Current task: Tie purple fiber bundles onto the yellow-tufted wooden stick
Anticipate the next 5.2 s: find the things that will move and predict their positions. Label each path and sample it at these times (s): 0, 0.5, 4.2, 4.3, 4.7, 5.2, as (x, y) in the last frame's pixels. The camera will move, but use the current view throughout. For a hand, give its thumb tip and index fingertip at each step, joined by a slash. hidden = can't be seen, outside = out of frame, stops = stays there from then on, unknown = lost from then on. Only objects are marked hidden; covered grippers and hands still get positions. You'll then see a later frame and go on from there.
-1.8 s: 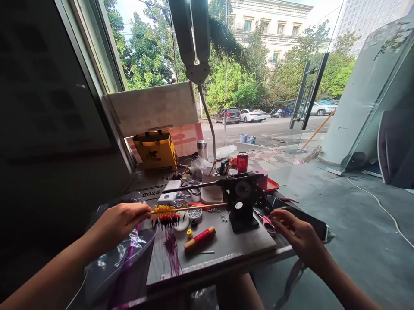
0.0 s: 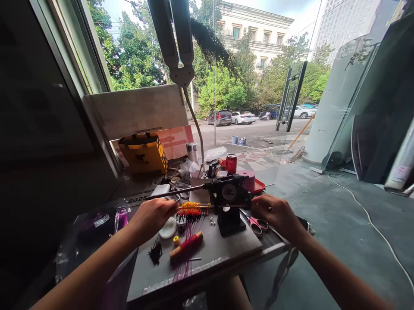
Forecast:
yellow-tufted wooden stick: (201, 208) (202, 208) (199, 231) stops
long purple fiber hank: (120, 222) (120, 222) (120, 222) (120, 222) outside outside
left hand: (177, 208)/(172, 218) (180, 209)/(177, 217) outside outside outside outside

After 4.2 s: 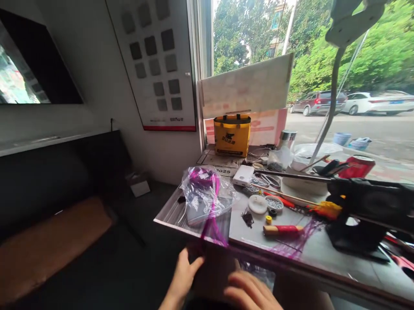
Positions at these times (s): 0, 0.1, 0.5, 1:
long purple fiber hank: (212, 211) (212, 211) (210, 220) (209, 222)
left hand: (202, 255)/(198, 246) (203, 255)/(200, 250) (199, 259)/(198, 260) (203, 262)/(201, 266)

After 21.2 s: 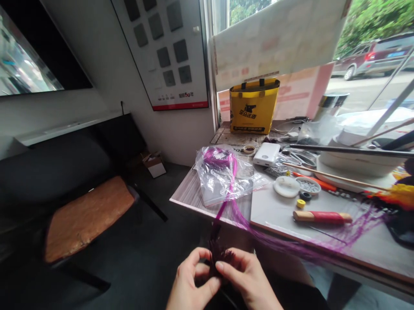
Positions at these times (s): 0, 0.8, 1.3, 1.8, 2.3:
dark fiber bundle with white tie: (217, 257) (210, 259) (181, 235) (174, 203) (172, 190)
left hand: (226, 277)/(215, 261) (220, 274)/(220, 265) (189, 243)/(188, 239) (186, 206)/(185, 207) (184, 193)/(186, 191)
right hand: (215, 265)/(214, 264) (219, 270)/(222, 275) (190, 238)/(196, 242) (185, 198)/(191, 203) (184, 185)/(189, 189)

